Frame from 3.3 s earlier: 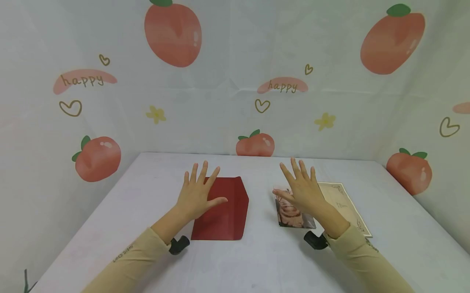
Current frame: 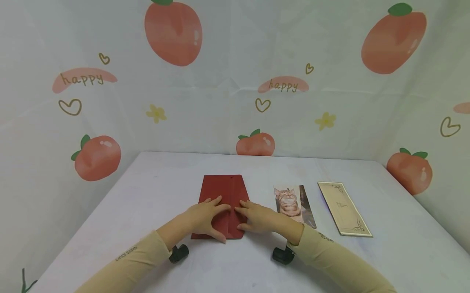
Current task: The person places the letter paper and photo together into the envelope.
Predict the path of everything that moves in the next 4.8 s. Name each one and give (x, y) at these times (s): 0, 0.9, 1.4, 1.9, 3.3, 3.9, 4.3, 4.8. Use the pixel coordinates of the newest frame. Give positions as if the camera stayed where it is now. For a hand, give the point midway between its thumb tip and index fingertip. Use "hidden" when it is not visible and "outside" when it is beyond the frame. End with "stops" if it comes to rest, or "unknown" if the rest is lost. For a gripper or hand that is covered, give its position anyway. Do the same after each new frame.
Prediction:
right hand: (234, 220) (235, 220) (236, 219) (240, 213) (298, 194) (307, 204) stops

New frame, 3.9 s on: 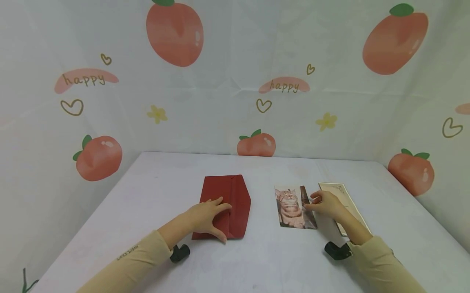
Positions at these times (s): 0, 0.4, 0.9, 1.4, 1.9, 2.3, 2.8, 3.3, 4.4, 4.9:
cat photo: (295, 207) (295, 207) (296, 206) (295, 204) (295, 200) (293, 197) (289, 194) (284, 193) (272, 195) (265, 197)
right hand: (308, 204) (306, 206) (307, 206) (309, 200) (309, 195) (307, 191) (302, 187) (296, 185) (283, 186) (276, 188)

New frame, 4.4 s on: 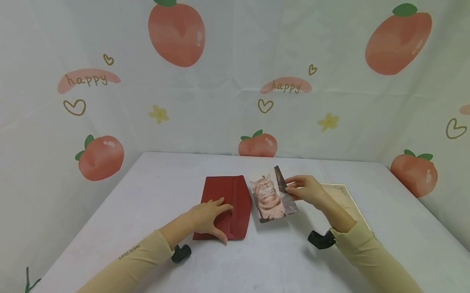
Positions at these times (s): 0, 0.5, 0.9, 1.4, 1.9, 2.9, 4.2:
cat photo: (273, 196) (266, 197) (262, 198) (258, 200) (255, 202) (247, 204) (238, 205)
right hand: (284, 187) (277, 189) (274, 190) (270, 191) (266, 193) (256, 195) (247, 198)

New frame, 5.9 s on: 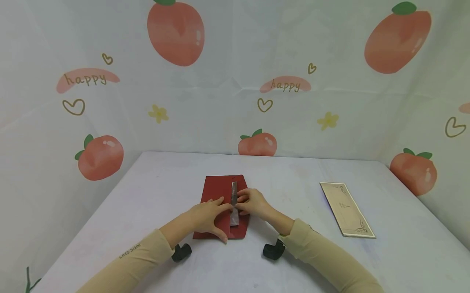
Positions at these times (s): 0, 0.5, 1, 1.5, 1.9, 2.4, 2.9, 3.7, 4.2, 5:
right hand: (234, 202) (232, 202) (231, 202) (230, 202) (231, 201) (248, 196) (279, 191) (333, 189) (354, 197) (354, 205)

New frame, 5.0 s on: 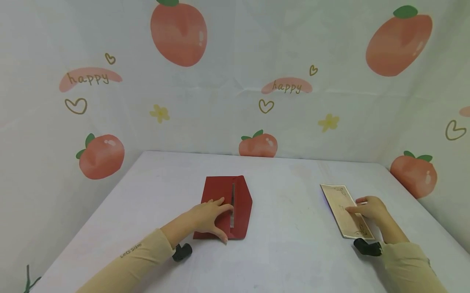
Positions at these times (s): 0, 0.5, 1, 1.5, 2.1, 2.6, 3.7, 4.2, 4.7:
cream letter paper with ornate border: (346, 211) (346, 210) (346, 208) (340, 203) (333, 199) (326, 197) (307, 194) (297, 195) (288, 195)
right hand: (354, 207) (355, 206) (359, 200) (351, 193) (343, 190) (336, 188) (316, 185) (306, 185) (297, 186)

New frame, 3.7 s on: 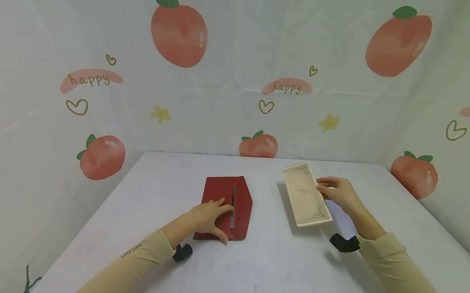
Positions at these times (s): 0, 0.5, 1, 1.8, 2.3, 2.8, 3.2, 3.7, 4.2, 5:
cream letter paper with ornate border: (307, 194) (297, 195) (288, 195) (276, 198) (268, 199) (262, 201) (258, 202) (255, 202) (251, 204) (247, 204)
right hand: (316, 185) (306, 185) (297, 186) (285, 187) (277, 188) (270, 189) (266, 191) (263, 190) (259, 192) (255, 194)

